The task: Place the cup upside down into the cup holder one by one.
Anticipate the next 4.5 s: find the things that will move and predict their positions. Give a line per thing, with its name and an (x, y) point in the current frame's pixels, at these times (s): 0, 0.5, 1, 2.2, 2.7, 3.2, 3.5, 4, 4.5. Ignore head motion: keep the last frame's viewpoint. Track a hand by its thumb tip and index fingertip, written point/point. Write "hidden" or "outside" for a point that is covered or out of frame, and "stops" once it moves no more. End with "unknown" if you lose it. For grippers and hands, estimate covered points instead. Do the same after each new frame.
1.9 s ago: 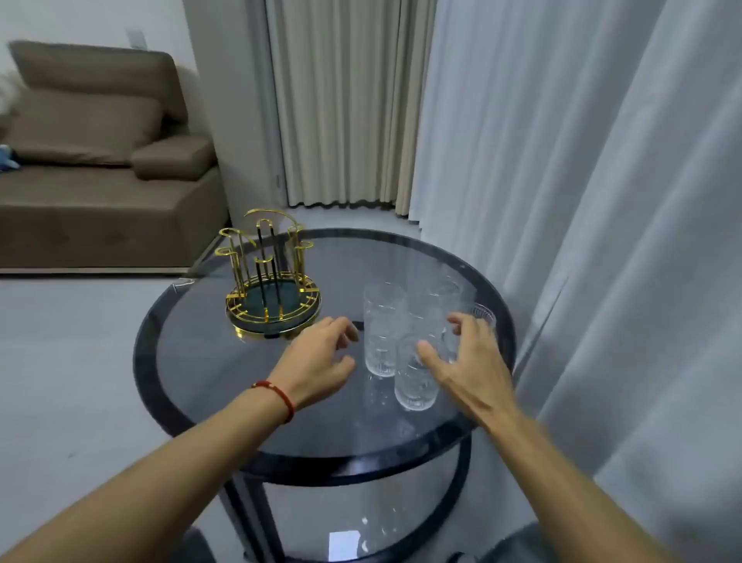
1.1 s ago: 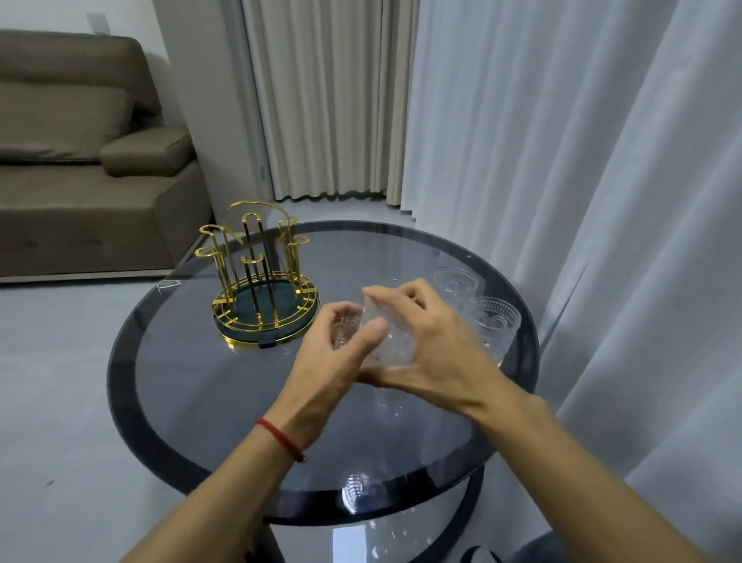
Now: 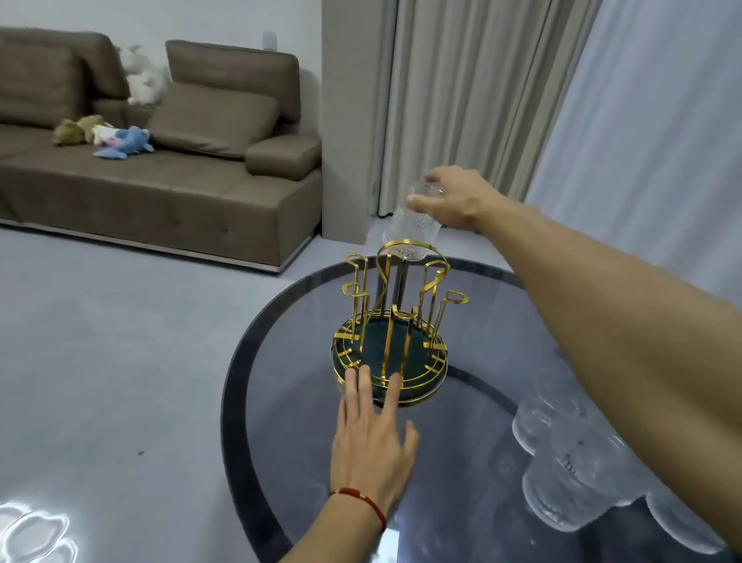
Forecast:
clear ribbed glass cup: (414, 223) (396, 271) (393, 276) stops
clear ribbed glass cup: (570, 482) (570, 482) (570, 482) (570, 482) (509, 483) (517, 369) (511, 266) (453, 260) (442, 286)
left hand: (408, 416)/(392, 367) (411, 416)/(394, 366) (408, 416)/(392, 367) (508, 465)/(501, 417) (569, 500)/(543, 436) (442, 389)/(432, 378) (422, 424)/(405, 371) stops
right hand: (407, 198)/(428, 178) (391, 261)/(391, 238) (396, 259)/(387, 242) (542, 484)/(575, 429) (490, 529)/(495, 416) (548, 351)/(558, 324) (523, 242)/(554, 230) (445, 248)/(466, 214) (446, 284)/(435, 241)

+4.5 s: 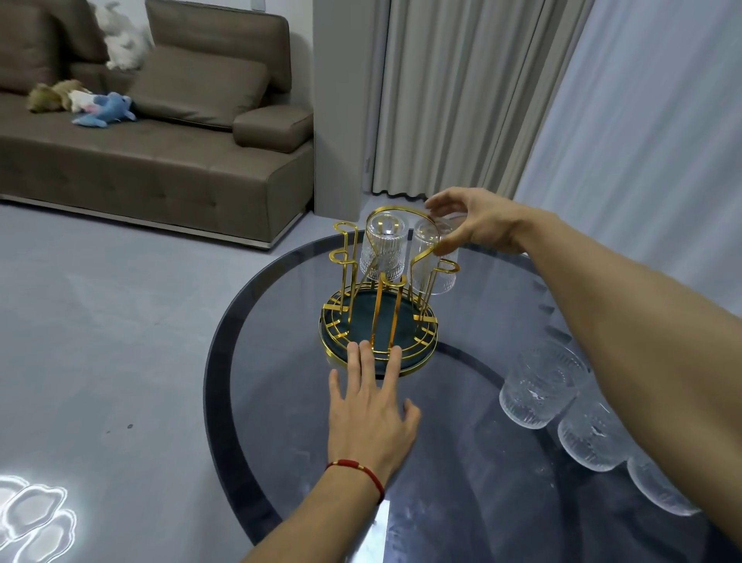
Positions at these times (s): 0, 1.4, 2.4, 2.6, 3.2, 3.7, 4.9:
clear ribbed glass cup: (663, 482) (687, 459) (496, 404) (501, 293) (343, 200) (341, 247) (346, 248)
left hand: (409, 393)/(394, 340) (523, 461)/(524, 411) (439, 353)/(445, 368) (402, 385)/(382, 341) (400, 392)/(385, 342) (397, 389)/(384, 340) (477, 421)/(485, 400)
right hand: (437, 253)/(427, 209) (652, 466)/outside (534, 410)/(539, 365) (516, 285)/(550, 242) (329, 173)/(361, 148) (322, 238)/(343, 201) (602, 424)/(664, 396)

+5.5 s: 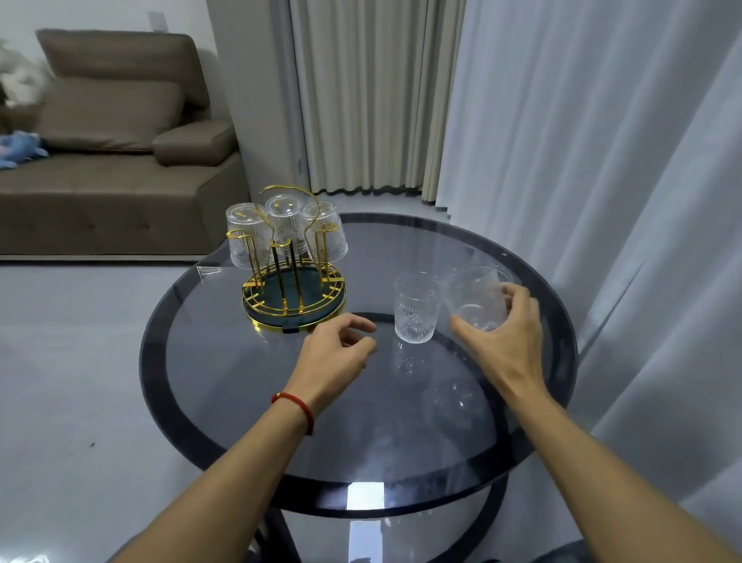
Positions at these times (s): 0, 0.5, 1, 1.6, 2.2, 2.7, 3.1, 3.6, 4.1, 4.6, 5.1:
clear ribbed glass cup: (477, 301) (358, 325) (291, 235) (242, 234) (246, 264) (248, 259) stops
clear ribbed glass cup: (497, 287) (497, 287) (497, 287) (497, 287) (497, 287) (497, 287) (485, 294) (488, 280) (353, 305) (359, 243) (318, 233)
left hand: (371, 341)/(375, 329) (349, 303)/(355, 306) (313, 335)/(301, 299) (311, 337)/(301, 303) (310, 340)/(299, 303) (327, 331)/(330, 298) (367, 333)/(372, 302) (375, 323)/(374, 303) (347, 286)/(350, 288) (312, 325)/(302, 302) (318, 343)/(305, 304)
right hand: (449, 317)/(492, 289) (359, 331)/(371, 283) (285, 244)/(297, 190) (221, 226)/(241, 187) (224, 241)/(265, 216) (389, 277)/(390, 267) (458, 311)/(516, 294) (462, 288)/(504, 276) (352, 324)/(378, 273) (361, 235)/(383, 202) (305, 221)/(336, 188)

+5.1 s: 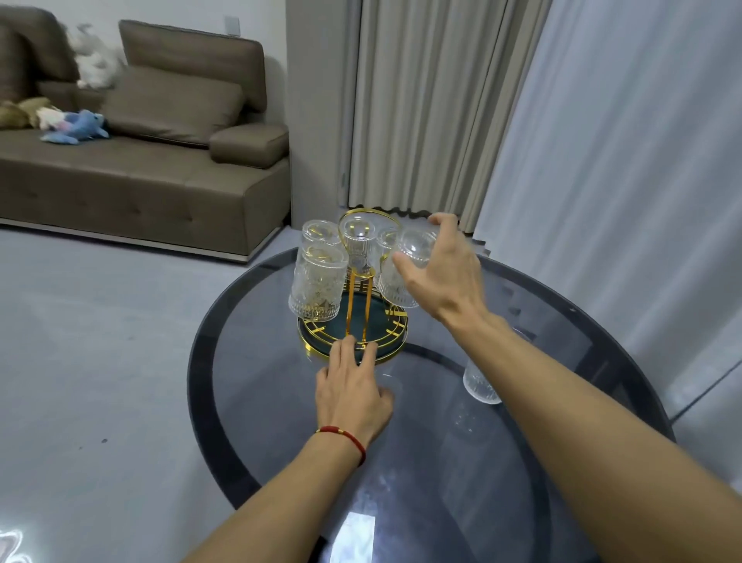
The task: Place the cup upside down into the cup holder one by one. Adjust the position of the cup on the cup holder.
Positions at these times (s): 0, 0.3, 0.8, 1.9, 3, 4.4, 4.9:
clear ribbed glass cup: (407, 268) (397, 285) (407, 287) (407, 287) hidden (416, 291) (413, 290)
clear ribbed glass cup: (483, 380) (483, 380) (483, 380) (442, 355) (363, 289) (358, 300) (358, 300)
left hand: (381, 385)/(370, 339) (383, 384)/(370, 338) (387, 386)/(371, 339) (429, 340)/(413, 333) (400, 396)/(382, 348) (388, 380)/(373, 340) (387, 379)/(373, 341)
right hand: (396, 253)/(432, 221) (380, 267)/(417, 237) (439, 294)/(470, 262) (455, 360)/(461, 328) (344, 268)/(373, 241) (404, 281)/(422, 247) (416, 280)/(417, 248)

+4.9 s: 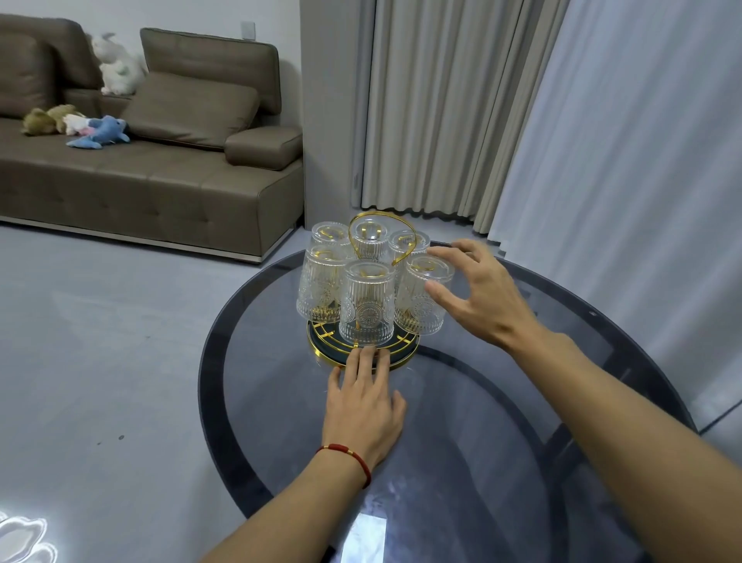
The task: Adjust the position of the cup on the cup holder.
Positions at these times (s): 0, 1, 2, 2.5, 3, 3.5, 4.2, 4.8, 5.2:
right hand: (427, 283)/(428, 250) (420, 228)/(421, 207) (428, 226)/(412, 236) (395, 188)/(375, 215) (375, 174)/(366, 229) (369, 168)/(364, 228) (361, 174)/(366, 225) (382, 156)/(368, 208) (428, 191)/(406, 236)

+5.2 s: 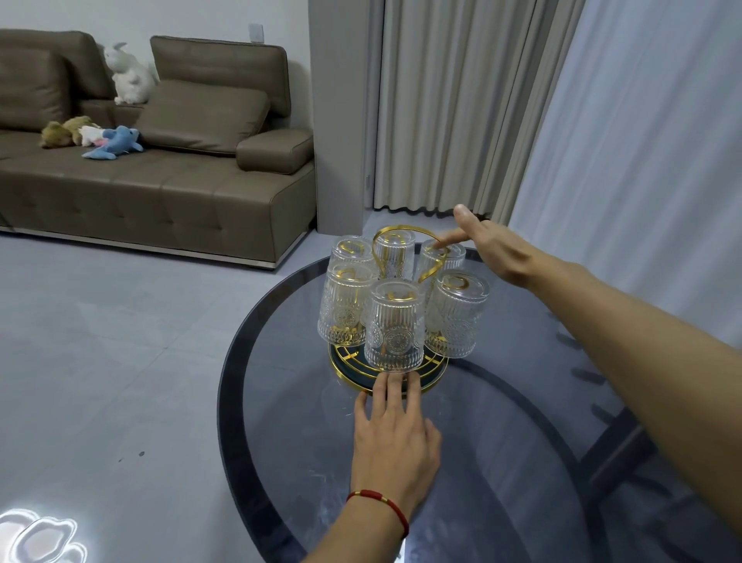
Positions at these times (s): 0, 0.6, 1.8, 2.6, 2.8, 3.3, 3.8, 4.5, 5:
left hand: (426, 414)/(411, 370) (424, 414)/(411, 370) (425, 415)/(412, 372) (428, 420)/(412, 375) (429, 422)/(413, 378) (428, 429)/(411, 383) (428, 421)/(411, 377) stops
right hand: (458, 201)/(432, 249) (456, 204)/(434, 248) (384, 189)/(388, 238) (336, 193)/(355, 249) (332, 194)/(352, 243) (330, 204)/(347, 244) (332, 206)/(349, 238) (332, 284)/(368, 277) (321, 288)/(360, 268)

